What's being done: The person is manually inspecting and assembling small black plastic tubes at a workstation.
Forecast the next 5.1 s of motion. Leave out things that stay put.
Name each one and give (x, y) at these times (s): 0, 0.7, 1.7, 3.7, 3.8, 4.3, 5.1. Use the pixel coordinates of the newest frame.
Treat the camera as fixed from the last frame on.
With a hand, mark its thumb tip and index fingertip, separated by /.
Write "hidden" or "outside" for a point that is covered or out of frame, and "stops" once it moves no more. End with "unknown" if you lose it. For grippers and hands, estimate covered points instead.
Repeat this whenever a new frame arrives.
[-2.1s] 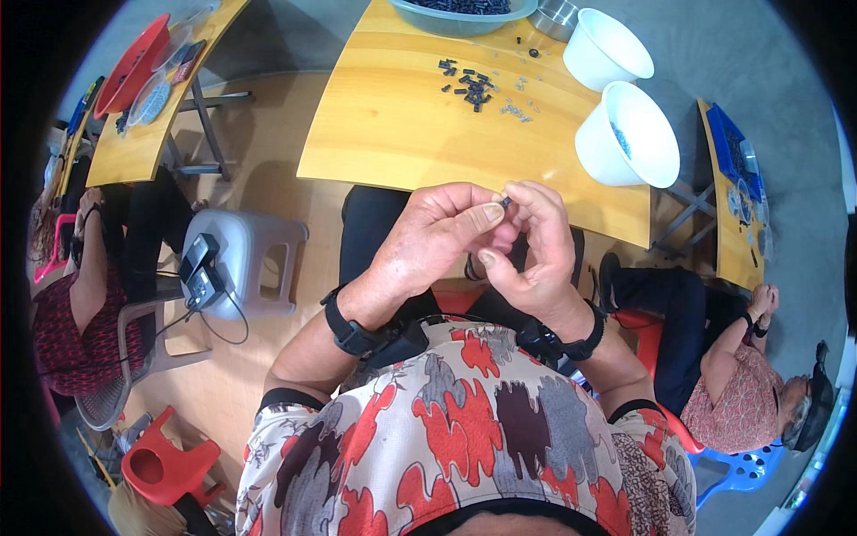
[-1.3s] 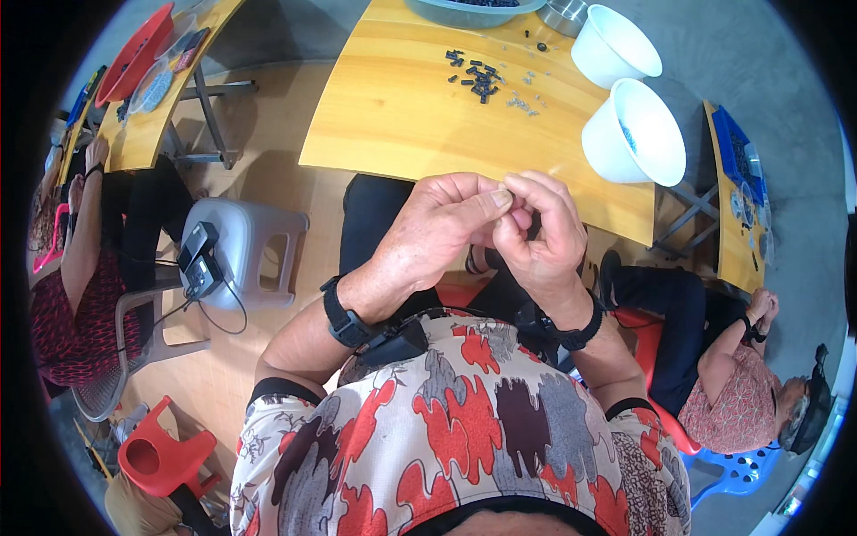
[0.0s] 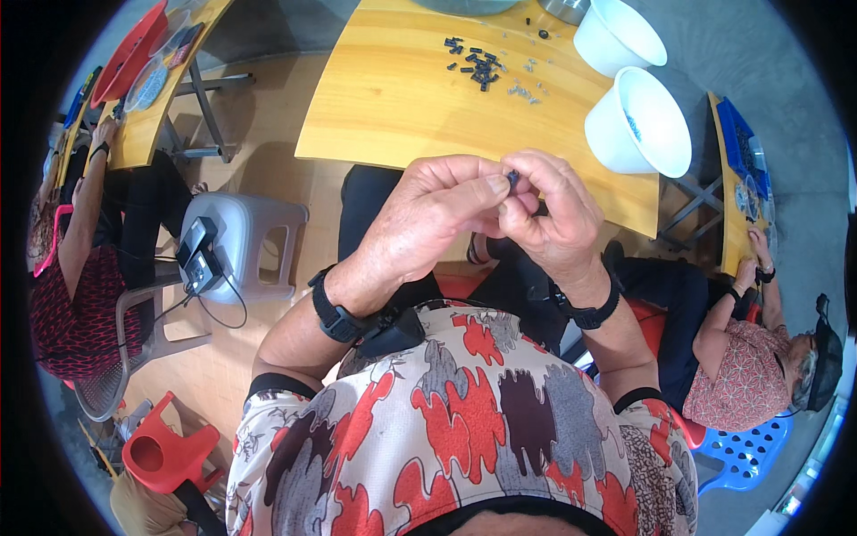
small black plastic tube: (513, 178) (499, 170) (636, 41) hidden hidden hidden hidden
small black plastic tube: hidden hidden hidden hidden (496, 84) (489, 159) (476, 169)
left hand: (497, 180)/(520, 191) (486, 174)/(509, 178) (479, 146)/(493, 155) (450, 154)/(465, 156) (450, 149)/(465, 150) (476, 165)/(484, 157) (467, 171)/(471, 168)
right hand: (502, 192)/(513, 160) (493, 188)/(504, 150) (644, 49)/(640, 44) (501, 86)/(502, 84) (504, 91)/(506, 89) (499, 163)/(504, 157) (520, 149)/(524, 135)

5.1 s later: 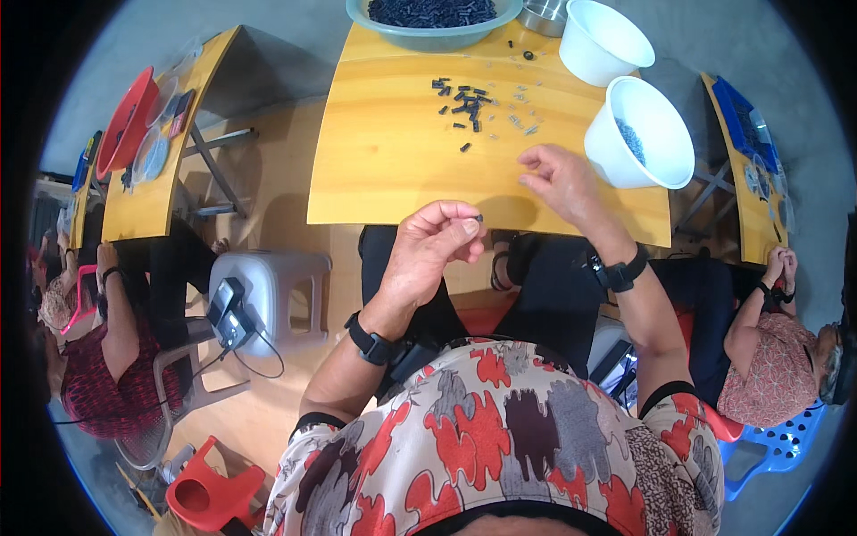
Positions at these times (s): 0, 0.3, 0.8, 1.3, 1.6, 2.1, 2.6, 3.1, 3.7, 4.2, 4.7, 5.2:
small black plastic tube: (478, 218) (467, 211) (478, 210) (489, 209) (486, 208) (477, 215) (466, 212) (472, 215) (484, 216) (472, 205) (479, 213) (493, 205)
small silver metal insert: hidden hidden hidden hidden hidden hidden hidden hidden hidden hidden (507, 118) (527, 141)
left hand: (469, 223)/(473, 218) (459, 221)/(463, 208) (456, 229)/(466, 228) (466, 225)/(479, 227) (471, 225)/(480, 211) (464, 221)/(474, 218) (453, 218)/(463, 216) (457, 222)/(469, 217) (474, 223)/(482, 219) (460, 215)/(468, 208) (476, 221)/(486, 217) (482, 213)/(491, 207)
right hand: (520, 184)/(522, 169) (496, 193)/(494, 179) (476, 234)/(470, 221) (498, 212)/(491, 203) (495, 211)/(488, 199) (488, 216)/(482, 201) (532, 131)/(529, 124) (520, 145)/(521, 142) (528, 134)/(529, 127) (520, 124)/(519, 120) (525, 131)/(524, 127) (533, 145)/(527, 137)

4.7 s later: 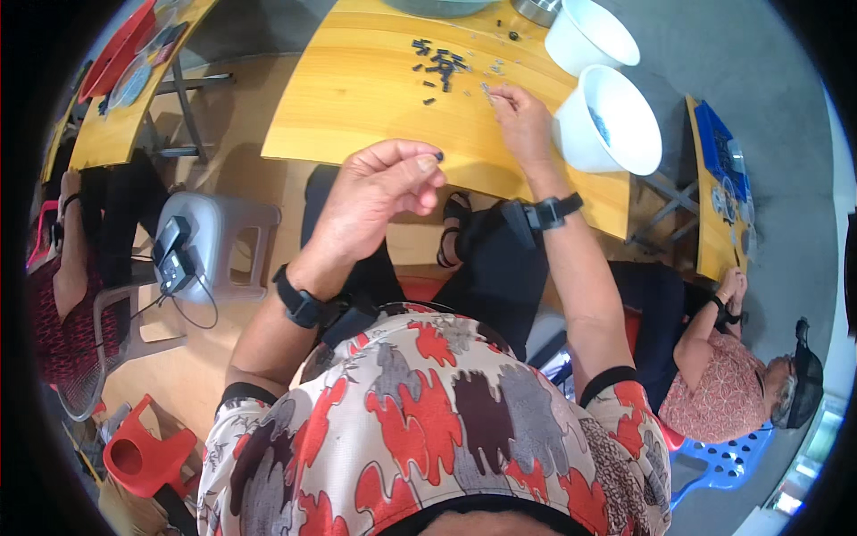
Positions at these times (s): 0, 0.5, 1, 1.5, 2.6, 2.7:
small black plastic tube: (438, 157) (454, 154) (462, 157) (464, 167) stops
small silver metal insert: (486, 90) (501, 110) (483, 155) (476, 165) stops
left hand: (434, 163)/(445, 163) (441, 159)/(451, 157) (447, 164)/(458, 156) (449, 174)/(461, 166) stops
right hand: (501, 105)/(501, 101) (506, 113)/(502, 107) (488, 163)/(485, 149) (482, 171)/(480, 159) stops

